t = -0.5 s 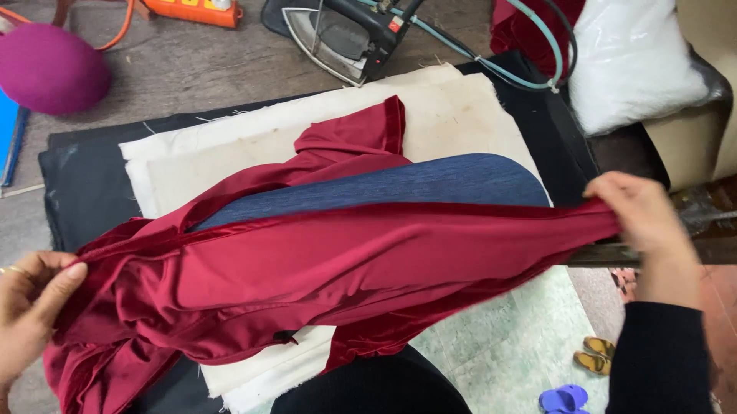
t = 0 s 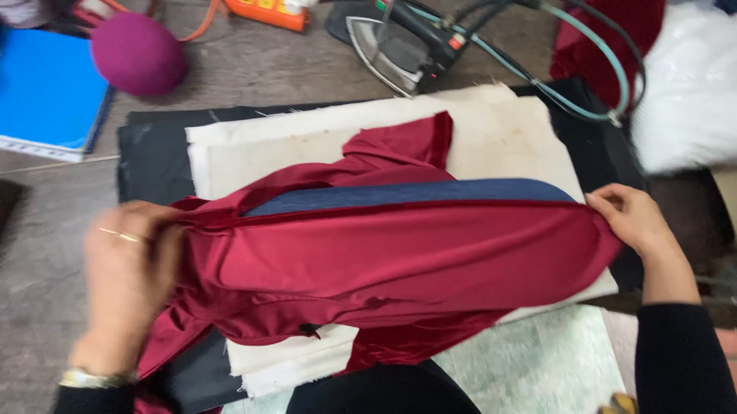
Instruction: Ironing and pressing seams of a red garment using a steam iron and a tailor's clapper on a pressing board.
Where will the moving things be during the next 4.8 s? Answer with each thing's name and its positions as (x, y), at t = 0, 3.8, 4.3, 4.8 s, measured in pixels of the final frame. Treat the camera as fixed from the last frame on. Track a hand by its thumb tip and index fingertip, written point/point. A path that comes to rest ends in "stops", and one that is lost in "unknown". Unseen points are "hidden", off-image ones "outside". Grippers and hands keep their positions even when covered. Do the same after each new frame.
left hand: (178, 232)/(179, 216) outside outside outside

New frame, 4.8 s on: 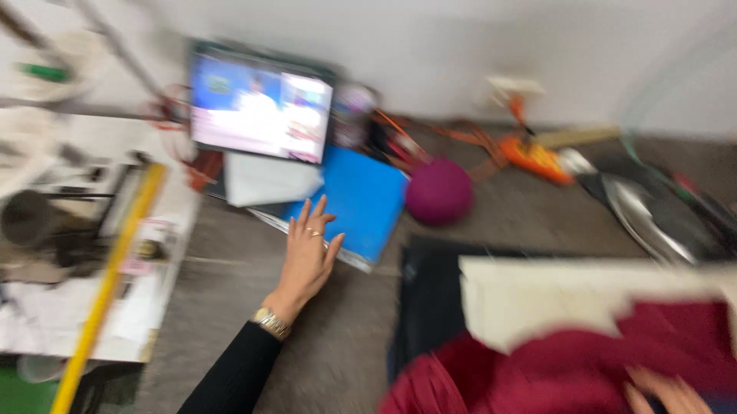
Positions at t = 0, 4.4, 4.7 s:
left hand: (343, 236)/(336, 220) (333, 186)/(317, 151) (507, 356)/(512, 324)

